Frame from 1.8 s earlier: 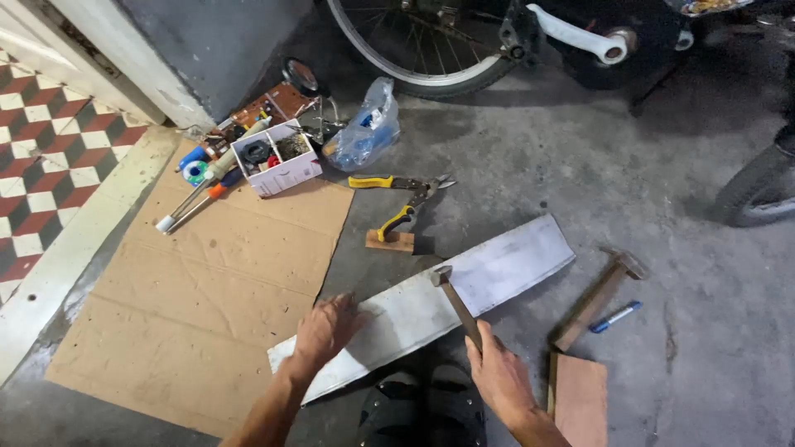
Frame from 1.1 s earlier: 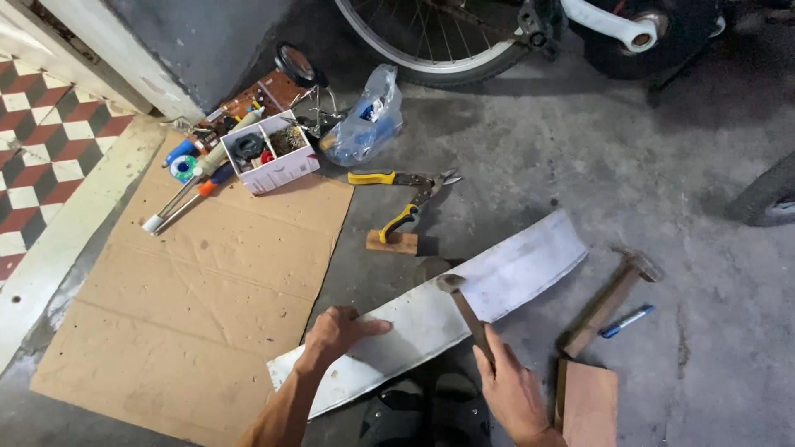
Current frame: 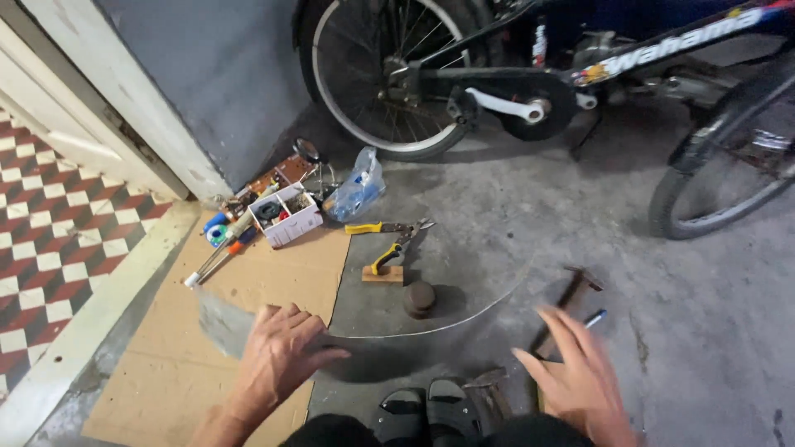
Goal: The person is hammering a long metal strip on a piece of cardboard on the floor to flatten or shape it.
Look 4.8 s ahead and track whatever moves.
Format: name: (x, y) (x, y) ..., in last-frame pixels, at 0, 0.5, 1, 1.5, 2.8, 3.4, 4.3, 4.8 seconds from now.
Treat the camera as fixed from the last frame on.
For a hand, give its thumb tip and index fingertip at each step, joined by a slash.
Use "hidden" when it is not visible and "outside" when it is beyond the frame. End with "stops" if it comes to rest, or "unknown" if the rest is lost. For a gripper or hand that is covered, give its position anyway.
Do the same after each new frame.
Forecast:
long white metal strip: (373, 354) (385, 356) (409, 336) (411, 345) (373, 362) (378, 360) (373, 357) (364, 353)
left hand: (346, 353)/(318, 343) (313, 366)/(284, 366) (322, 357)/(294, 361) (335, 352)/(296, 362) (370, 393)/(364, 346) (401, 403)/(376, 350) (396, 405)/(383, 350) (327, 353)/(295, 316)
right hand: (520, 364)/(539, 317) (502, 344)/(507, 324) (504, 334)/(527, 335) (487, 341)/(525, 347) (411, 348)/(441, 347) (410, 340)/(440, 341) (408, 334)/(439, 337) (403, 331)/(433, 330)

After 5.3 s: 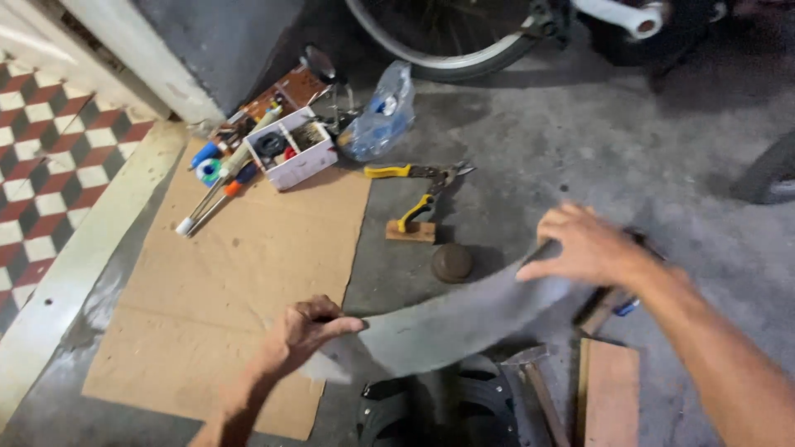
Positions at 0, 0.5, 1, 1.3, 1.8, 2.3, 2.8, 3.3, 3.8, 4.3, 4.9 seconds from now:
long white metal strip: (429, 333) (488, 298) (514, 197) (454, 208) (526, 253) (511, 269) (505, 271) (509, 260) (508, 249) (499, 258) (492, 265)
left hand: (355, 326)/(344, 328) (418, 294)/(404, 311) (450, 368)/(443, 378) (456, 379)/(453, 386) (416, 324)/(414, 329) (410, 331)/(401, 312) (433, 330)/(457, 289) (447, 337)/(472, 293) (378, 323)/(357, 336) (447, 328)/(457, 279) (432, 324)/(448, 283)
right hand: (521, 279)/(543, 251) (587, 313)/(580, 319) (577, 226)/(556, 216) (524, 197)/(508, 211) (592, 248)/(577, 235) (556, 276)/(559, 276) (544, 275)/(537, 276) (535, 270)/(524, 275) (521, 267)/(514, 269) (519, 267)/(512, 273) (533, 334)/(541, 334)

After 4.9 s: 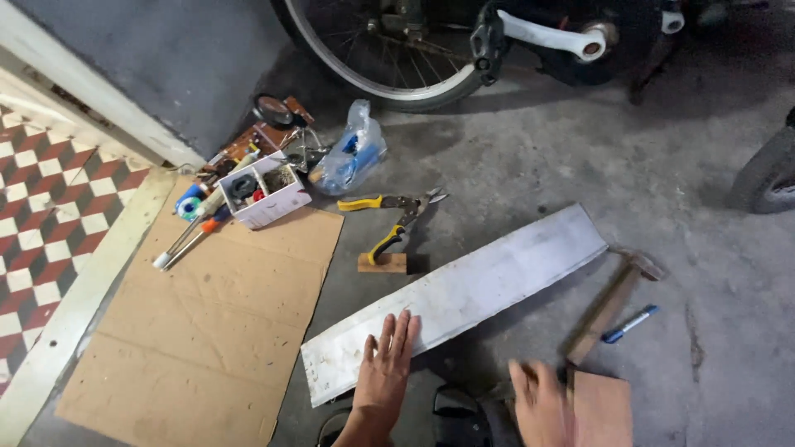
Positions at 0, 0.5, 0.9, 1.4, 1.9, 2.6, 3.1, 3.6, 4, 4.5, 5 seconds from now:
long white metal strip: (457, 298) (448, 300) (445, 294) (447, 291) (445, 301) (442, 303) (443, 302) (437, 297) (442, 300) (439, 289) (448, 296)
small hammer with slim dark wooden handle: (518, 418) (534, 410) (478, 326) (458, 297) (445, 316) (451, 318) (455, 318) (454, 300) (455, 309) (447, 293) (440, 313)
left hand: (399, 362)/(411, 319) (407, 361)/(423, 317) (419, 355)/(423, 315) (418, 357)/(422, 317) (421, 352)/(423, 315) (402, 336)/(403, 305) (404, 312)/(377, 328) (403, 310)/(374, 331) (405, 307)/(376, 326) (406, 302)/(376, 324) (389, 308)/(366, 323)
right hand: (507, 370)/(519, 368) (525, 426)/(539, 400) (482, 371)/(493, 343) (461, 338)/(464, 299) (455, 343)/(451, 303) (459, 355)/(457, 310) (461, 356)/(460, 312) (462, 343)/(464, 303) (457, 342)/(458, 302) (457, 335)/(458, 296) (452, 345)/(445, 306)

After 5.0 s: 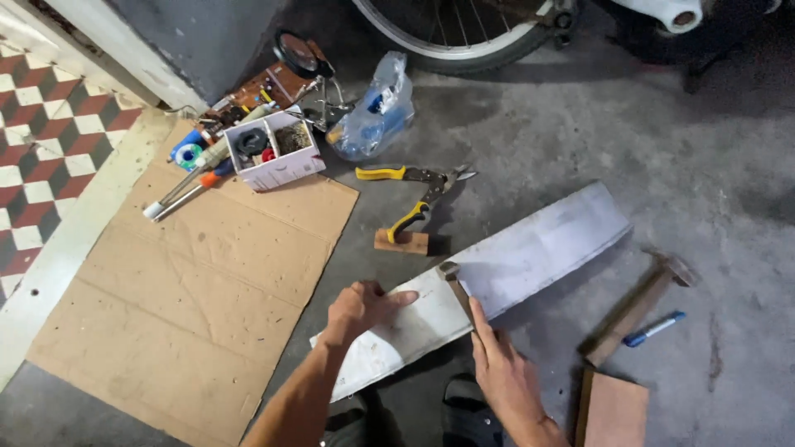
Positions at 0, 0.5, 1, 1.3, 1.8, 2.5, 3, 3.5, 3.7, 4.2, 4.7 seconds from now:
long white metal strip: (476, 289) (477, 290) (474, 287) (477, 284) (483, 292) (445, 310) (454, 309) (457, 303) (447, 298) (458, 298) (490, 378)
small hammer with slim dark wooden handle: (468, 308) (468, 315) (470, 311) (470, 304) (466, 317) (481, 303) (478, 303) (505, 298) (497, 299) (491, 321) (524, 405)
left hand: (412, 297)/(383, 308) (417, 296)/(385, 306) (418, 298)/(385, 310) (421, 298)/(388, 312) (423, 297)/(390, 310) (388, 330)/(361, 355) (402, 334)/(373, 366) (404, 323)/(376, 356) (395, 320)/(368, 351) (396, 324)/(371, 349) (442, 396)/(425, 398)
right hand: (477, 342)/(476, 302) (475, 346)/(473, 308) (479, 346)/(480, 306) (480, 341)/(480, 300) (476, 340)/(473, 305) (484, 345)/(493, 308) (484, 345)/(488, 302) (505, 340)/(519, 300) (497, 343)/(511, 305) (498, 367)/(513, 327) (535, 410)/(553, 388)

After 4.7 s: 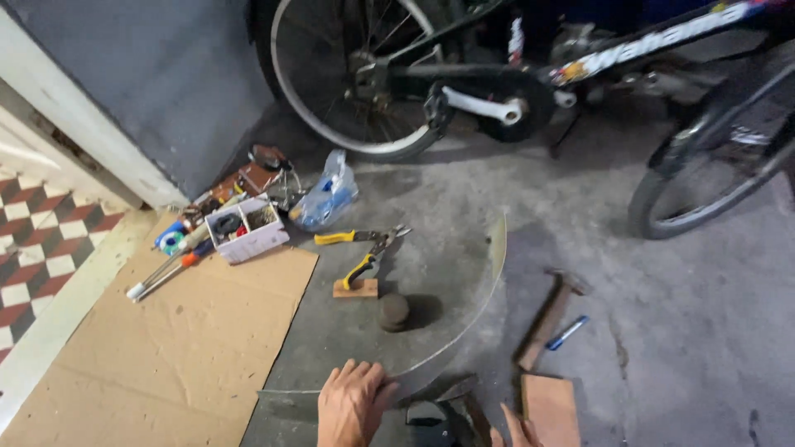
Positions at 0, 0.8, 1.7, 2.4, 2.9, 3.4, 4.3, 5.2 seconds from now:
long white metal strip: (429, 366) (292, 430) (353, 387) (361, 388) (353, 389) (345, 382) (341, 382) (338, 376)
left hand: (394, 388)/(380, 390) outside (261, 413)/(240, 418) (260, 411)/(241, 415) (257, 417)/(237, 426) (253, 411)/(236, 418) (256, 413)/(236, 424) (243, 413)/(224, 422)
right hand: (493, 428)/(503, 402) (516, 345)/(512, 295) (486, 360)/(501, 351) (486, 379)/(501, 371) (470, 373)/(491, 366) (461, 364)/(479, 355) (457, 362)/(475, 355) (450, 350)/(468, 342)

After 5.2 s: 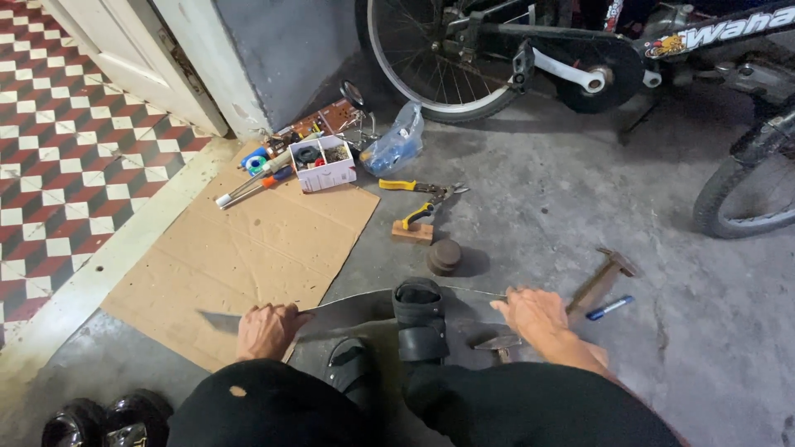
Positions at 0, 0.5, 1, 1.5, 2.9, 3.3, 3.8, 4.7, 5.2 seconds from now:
long white metal strip: (391, 304) (401, 293) (395, 296) (371, 300) (327, 303) (328, 300) (330, 295) (367, 301) (371, 297)
left hand: (308, 317)/(291, 323) (325, 292)/(311, 291) (312, 294)/(302, 287) (309, 300)/(302, 292) (379, 314)/(366, 312) (388, 304)/(366, 310) (390, 297)/(365, 305) (361, 274)/(331, 283) (376, 285)/(364, 245)
right hand: (496, 302)/(513, 300) (517, 283)/(533, 277) (505, 279)/(524, 272) (501, 290)/(515, 269) (457, 299)/(473, 293) (454, 298)/(475, 301) (455, 305)/(473, 313) (471, 280)/(485, 285) (475, 280)/(493, 277)

